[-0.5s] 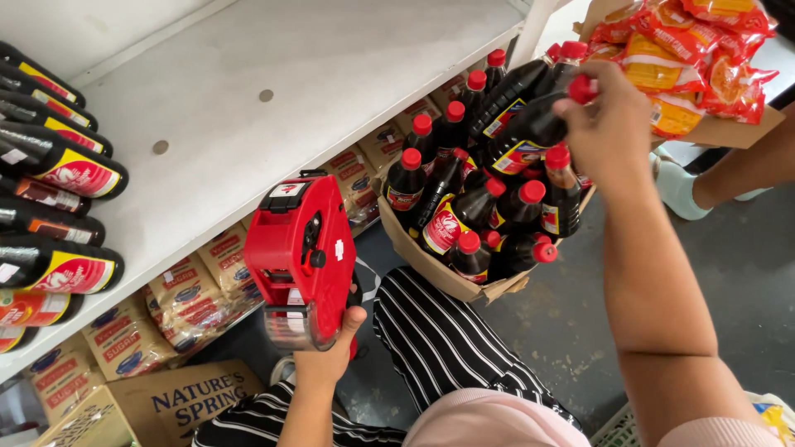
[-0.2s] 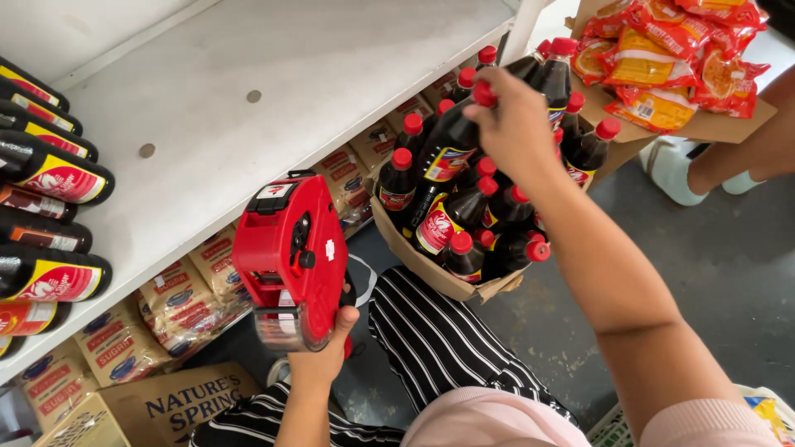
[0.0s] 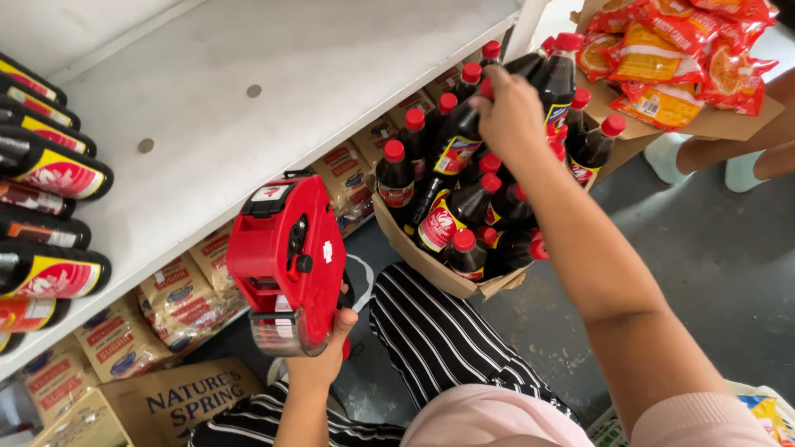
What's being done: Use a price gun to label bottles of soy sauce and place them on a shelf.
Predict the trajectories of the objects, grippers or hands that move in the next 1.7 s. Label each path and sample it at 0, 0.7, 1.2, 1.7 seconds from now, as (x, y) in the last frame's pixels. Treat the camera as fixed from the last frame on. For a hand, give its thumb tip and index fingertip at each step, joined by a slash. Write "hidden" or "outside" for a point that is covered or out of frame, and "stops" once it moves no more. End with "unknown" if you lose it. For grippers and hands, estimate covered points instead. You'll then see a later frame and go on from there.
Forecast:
red price gun: (288, 261) (285, 268) (287, 286) (271, 288)
large soy sauce bottle with blue and yellow label: (456, 147) (446, 177) stops
small soy sauce bottle with red and yellow label: (452, 215) (445, 224) (368, 158) (284, 220)
left hand: (356, 313)/(335, 285) (349, 324)/(330, 290) (354, 343)/(321, 304) (342, 337)/(311, 315)
right hand: (472, 101)/(488, 70) (476, 212)/(468, 181) (396, 80)/(373, 72) (269, 153)/(250, 153)

